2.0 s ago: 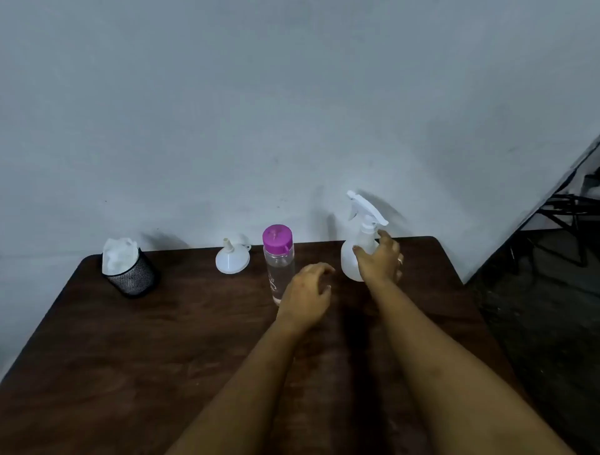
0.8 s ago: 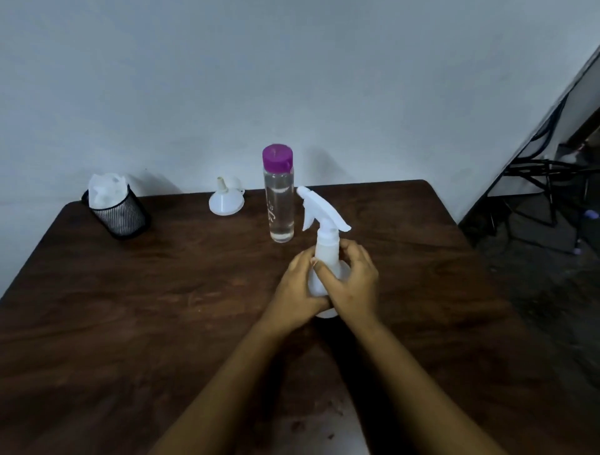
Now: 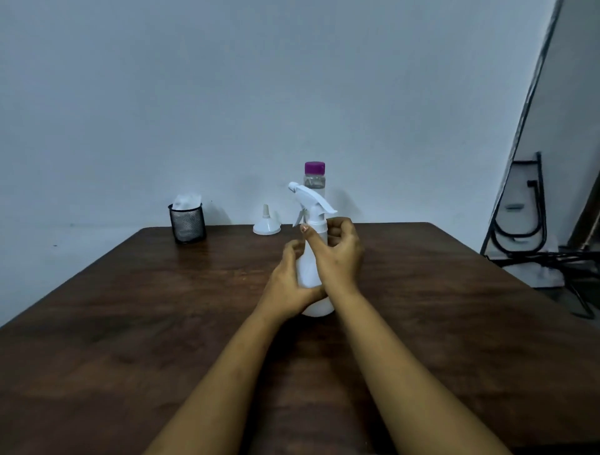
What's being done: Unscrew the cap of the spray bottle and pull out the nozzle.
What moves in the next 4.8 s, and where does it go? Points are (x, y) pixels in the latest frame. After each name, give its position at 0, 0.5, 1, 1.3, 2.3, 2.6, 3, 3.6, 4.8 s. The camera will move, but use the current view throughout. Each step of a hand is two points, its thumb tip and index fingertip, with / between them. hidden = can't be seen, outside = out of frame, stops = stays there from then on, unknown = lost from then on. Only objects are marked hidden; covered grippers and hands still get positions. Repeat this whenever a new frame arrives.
translucent white spray bottle: (314, 277) (298, 268) (295, 261) (295, 261) (294, 262) (293, 261) (294, 261) (292, 262) (298, 264)
white trigger spray nozzle with tube: (312, 203) (291, 199) (287, 195) (287, 194) (286, 193) (286, 192) (285, 192) (285, 192) (313, 35)
left hand: (337, 284)/(310, 241) (313, 276)/(293, 248) (310, 267)/(291, 241) stops
right hand: (303, 223)/(322, 224) (294, 219)/(290, 221) (290, 211)/(297, 212) (284, 214)/(300, 208) (289, 214)/(299, 211) (285, 212)/(300, 206) (287, 209)/(298, 206) (280, 211)/(298, 209) (310, 68)/(314, 70)

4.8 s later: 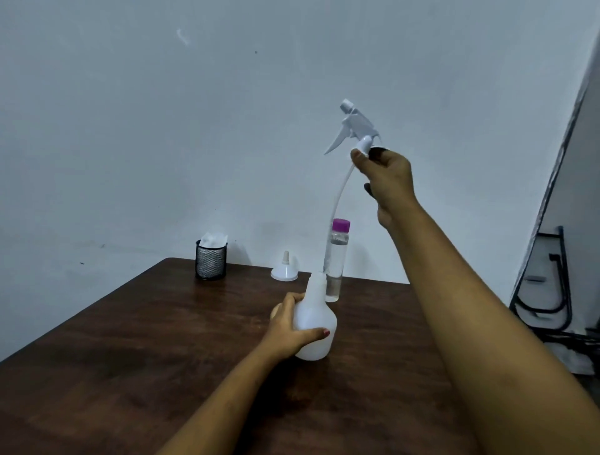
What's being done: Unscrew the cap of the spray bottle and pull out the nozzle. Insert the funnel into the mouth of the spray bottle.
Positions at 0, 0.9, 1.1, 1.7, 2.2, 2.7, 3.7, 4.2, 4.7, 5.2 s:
translucent white spray bottle: (315, 322) (317, 318) (317, 317) (317, 313) (313, 313) (304, 297) (295, 311) (292, 320) (291, 318) (279, 312)
white trigger spray nozzle with tube: (359, 127) (378, 335) (381, 347) (374, 360) stops
white plastic funnel: (285, 270) (285, 270) (285, 270) (285, 270) (285, 270) (285, 270) (273, 237) (286, 249) (310, 231) (285, 251)
left hand: (328, 328)/(308, 297) (328, 325)/(304, 291) (327, 323)/(304, 290) (325, 318)/(306, 285) (289, 272)/(289, 273) (286, 265)/(278, 251) (261, 244)/(258, 240) (272, 259)/(265, 262) (308, 291)/(295, 268) (293, 287)/(283, 269)
right hand: (352, 151)/(355, 152) (392, 337)/(383, 328) (398, 344)/(385, 340) (411, 326)/(374, 317) (335, 263)/(325, 263) (290, 278)/(295, 275) (278, 290)/(287, 276) (278, 267)/(298, 231) (307, 229)/(324, 209) (280, 260)/(297, 229)

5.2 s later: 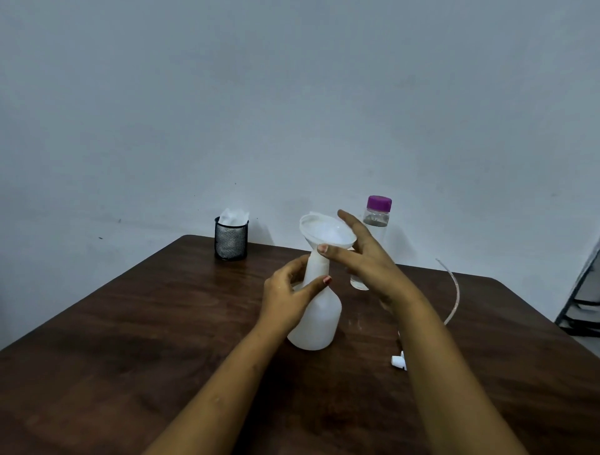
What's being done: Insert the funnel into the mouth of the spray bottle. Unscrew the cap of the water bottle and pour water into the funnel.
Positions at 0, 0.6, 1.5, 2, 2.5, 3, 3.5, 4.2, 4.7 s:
translucent white spray bottle: (316, 308) (328, 311) stops
clear water bottle: (371, 242) (371, 242) (381, 264) (388, 304) (399, 331) (405, 329) (403, 329) (403, 325) (399, 324)
purple bottle cap: (379, 204) (379, 204) (392, 212) (407, 228) (394, 244) (409, 246) (405, 246) (405, 242) (404, 241)
left hand: (330, 276)/(316, 253) (335, 277)/(299, 238) (330, 276)/(269, 231) (374, 259)/(363, 244) (431, 242)/(387, 206) (425, 246)/(384, 228) (454, 250)/(409, 220) (435, 249)/(404, 217) (417, 250)/(384, 220)
right hand: (317, 244)/(336, 206) (381, 251)/(400, 234) (362, 265)/(383, 247) (362, 308)/(379, 271) (366, 320)/(380, 270) (375, 317)/(388, 278) (379, 318)/(389, 274) (374, 314)/(387, 275) (368, 311)/(386, 274)

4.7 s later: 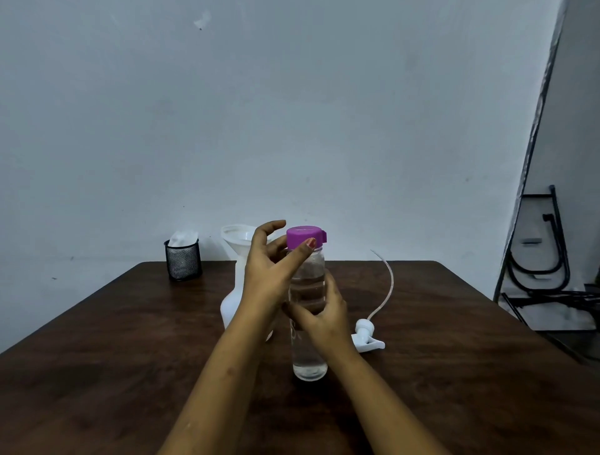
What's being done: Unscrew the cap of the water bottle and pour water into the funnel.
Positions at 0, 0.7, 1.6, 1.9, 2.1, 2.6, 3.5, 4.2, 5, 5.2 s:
clear water bottle: (307, 309) (309, 308) (314, 307) (316, 305) (315, 305) (315, 302) (316, 300) (321, 284) (316, 229) (318, 225)
purple bottle cap: (306, 236) (305, 239) (314, 236) (319, 237) (315, 238) (312, 226) (186, 345) (171, 352) stops
left hand: (311, 242)/(287, 220) (328, 242)/(295, 223) (345, 239)/(309, 215) (336, 241)/(317, 219) (319, 244)/(306, 223) (339, 229)/(306, 208) (201, 362)/(203, 323) (236, 275)/(222, 254) (248, 260)/(252, 264) (248, 261)/(251, 257)
right hand: (280, 302)/(297, 268) (283, 301)/(308, 264) (286, 297)/(322, 259) (287, 296)/(327, 257) (288, 295)/(323, 257) (288, 296)/(316, 264) (288, 294)/(314, 273) (294, 272)/(316, 250) (312, 235)/(301, 206) (314, 233)/(299, 200)

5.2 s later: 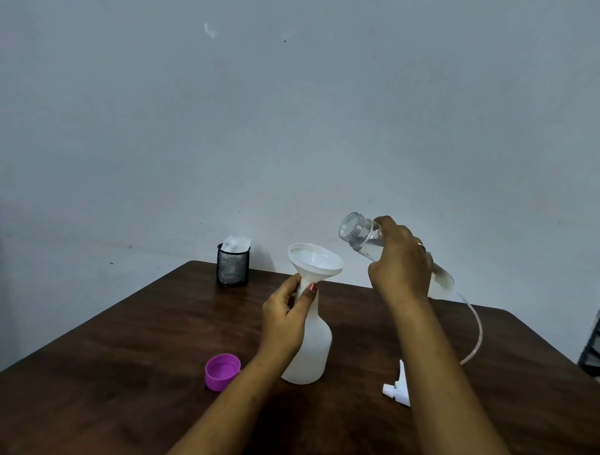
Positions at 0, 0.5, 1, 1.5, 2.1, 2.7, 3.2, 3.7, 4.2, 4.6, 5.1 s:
clear water bottle: (396, 255) (391, 252) (396, 252) (395, 252) (399, 250) (401, 248) stops
left hand: (313, 284)/(318, 281) (314, 283)/(319, 277) (312, 282)/(309, 273) (311, 283)/(312, 275) (311, 282)/(310, 274) (310, 282)/(311, 274) (310, 283)/(313, 275) stops
right hand: (390, 264)/(376, 224) (385, 260)/(367, 220) (386, 262)/(367, 219) (384, 260)/(364, 218) (385, 257)/(368, 214) (387, 257)/(367, 212) (385, 257)/(365, 213) (387, 255)/(364, 212) (381, 254)/(360, 212) stops

